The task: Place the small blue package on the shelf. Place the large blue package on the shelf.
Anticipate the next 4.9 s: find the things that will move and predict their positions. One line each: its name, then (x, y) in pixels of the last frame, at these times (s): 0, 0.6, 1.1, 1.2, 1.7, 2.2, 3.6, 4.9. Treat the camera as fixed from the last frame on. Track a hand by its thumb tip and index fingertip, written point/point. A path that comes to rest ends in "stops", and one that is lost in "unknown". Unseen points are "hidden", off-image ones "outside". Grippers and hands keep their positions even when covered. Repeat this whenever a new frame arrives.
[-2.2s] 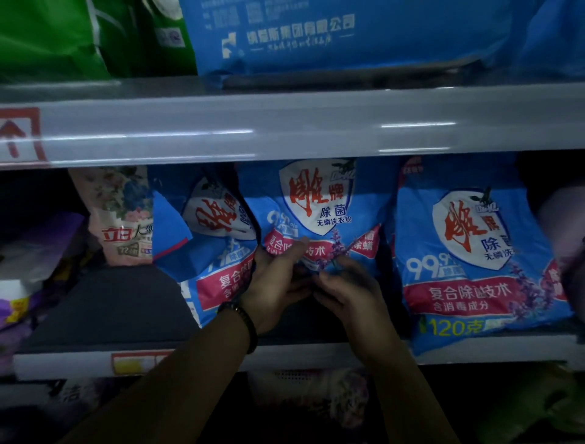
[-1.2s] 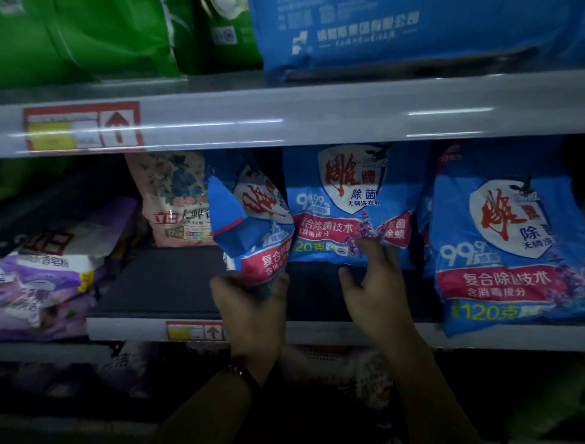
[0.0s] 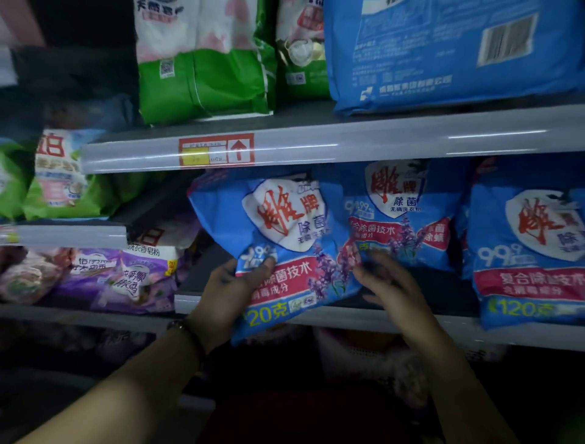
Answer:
small blue detergent powder bag: (283, 243) (389, 222) (395, 224) (396, 222) (392, 217) (400, 223) (438, 219) (438, 219)
small blue detergent powder bag: (535, 240) (535, 240) (535, 240) (535, 240) (535, 240) (551, 238) (545, 220) (547, 240)
left hand: (276, 265)/(277, 267) (368, 230)/(357, 228) (382, 268)/(344, 241) (393, 280)/(379, 259) (398, 275)/(391, 253) (416, 287)/(387, 269) (530, 296)/(566, 264) outside
right hand: (350, 271)/(357, 253) (423, 266)/(456, 246) (405, 282)/(462, 248) (399, 289)/(457, 248) (412, 274)/(448, 232) (547, 312)/(570, 302) (525, 301)/(582, 269) outside

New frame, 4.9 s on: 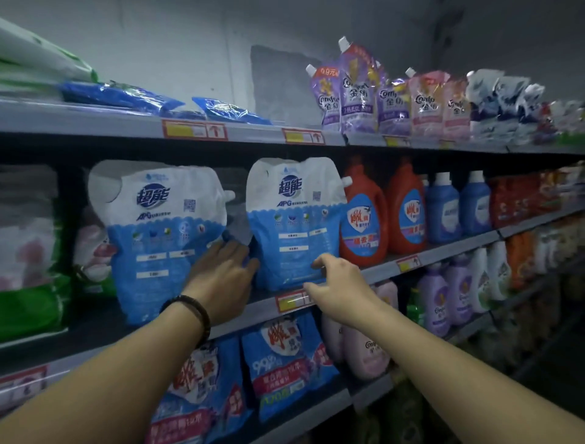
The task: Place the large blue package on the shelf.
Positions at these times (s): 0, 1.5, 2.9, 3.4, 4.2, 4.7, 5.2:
large blue and white spouted pouch: (297, 222) (303, 226) (289, 232) (290, 232) (301, 226) (300, 224) (297, 222)
left hand: (247, 283)/(247, 271) (240, 306)/(239, 280) (270, 286)/(270, 257) (266, 271)/(273, 259) (288, 260)/(291, 245) (291, 274)/(287, 258) (208, 295)/(227, 264)
right hand: (305, 282)/(313, 265) (287, 221)/(292, 221) (285, 261)/(311, 245) (294, 265)/(320, 243) (322, 276)/(322, 240) (308, 254)/(319, 249) (232, 255)/(242, 253)

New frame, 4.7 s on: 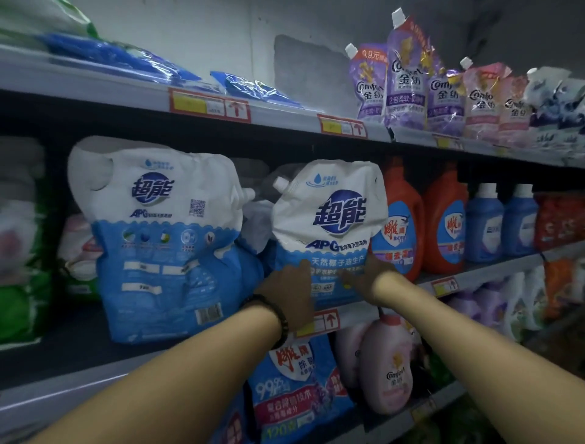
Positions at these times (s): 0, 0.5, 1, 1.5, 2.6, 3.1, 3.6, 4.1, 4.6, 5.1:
large blue and white spouted pouch: (254, 243) (254, 243) (210, 251) (220, 249) (214, 250) (216, 246) (216, 247) (215, 237) (221, 232) (216, 233)
large blue and white spouted pouch: (163, 243) (165, 238) (69, 251) (75, 241) (90, 249) stops
left hand: (314, 295)/(310, 274) (211, 316)/(237, 278) (124, 340)/(128, 278) (170, 319)/(177, 284) (190, 305)/(185, 258) (250, 266)/(229, 264) (206, 279)/(213, 262) (205, 248)/(173, 248) (222, 269)/(190, 235) (214, 275)/(212, 260)
right hand: (335, 271)/(346, 264) (244, 267)/(256, 265) (124, 276)/(137, 268) (232, 244)/(245, 245) (234, 205)/(240, 210) (202, 205)/(192, 196) (218, 279)/(233, 231) (221, 316)/(230, 250) (204, 316)/(235, 252) (197, 312)/(220, 263)

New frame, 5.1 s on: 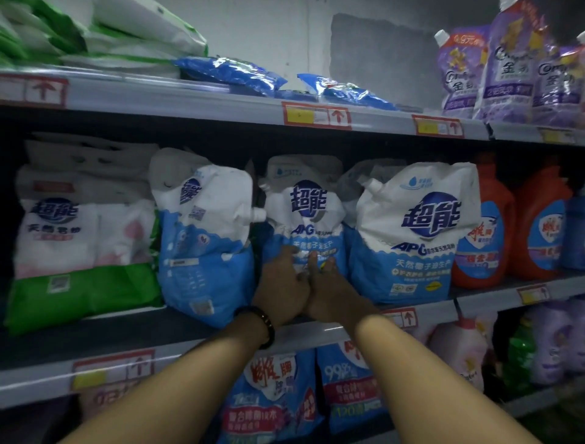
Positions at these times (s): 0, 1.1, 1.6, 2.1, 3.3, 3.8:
large blue and white spouted pouch: (203, 238) (195, 238) (201, 235) (237, 246) (308, 237) (305, 239)
left hand: (308, 268)/(304, 255) (240, 274)/(176, 253) (205, 289)/(184, 266) (213, 281)/(202, 251) (301, 306)/(278, 250) (145, 298)/(134, 288)
right hand: (288, 299)/(304, 255) (171, 187)/(203, 207) (180, 202)/(192, 211) (245, 268)/(306, 232) (321, 262)/(364, 234) (230, 286)/(241, 262)

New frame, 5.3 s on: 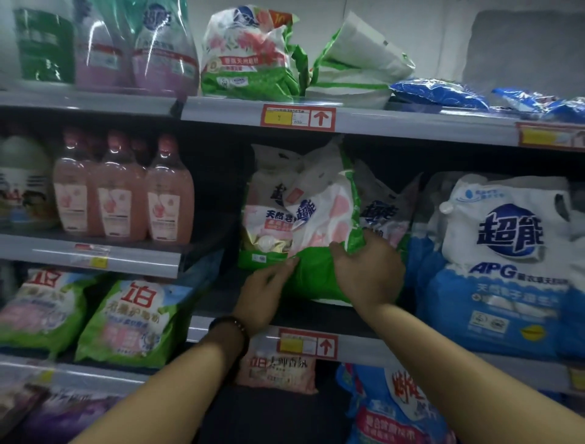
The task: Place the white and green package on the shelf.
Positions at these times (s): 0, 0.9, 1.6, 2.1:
white and green soap powder bag: (324, 224) (282, 228) (294, 222) (291, 222)
left hand: (297, 263)/(300, 258) (256, 229)/(257, 240) (254, 232)/(254, 231) (274, 285)/(248, 251)
right hand: (335, 238)/(349, 249) (309, 253)/(316, 253) (316, 232)/(325, 224) (310, 279)/(331, 237)

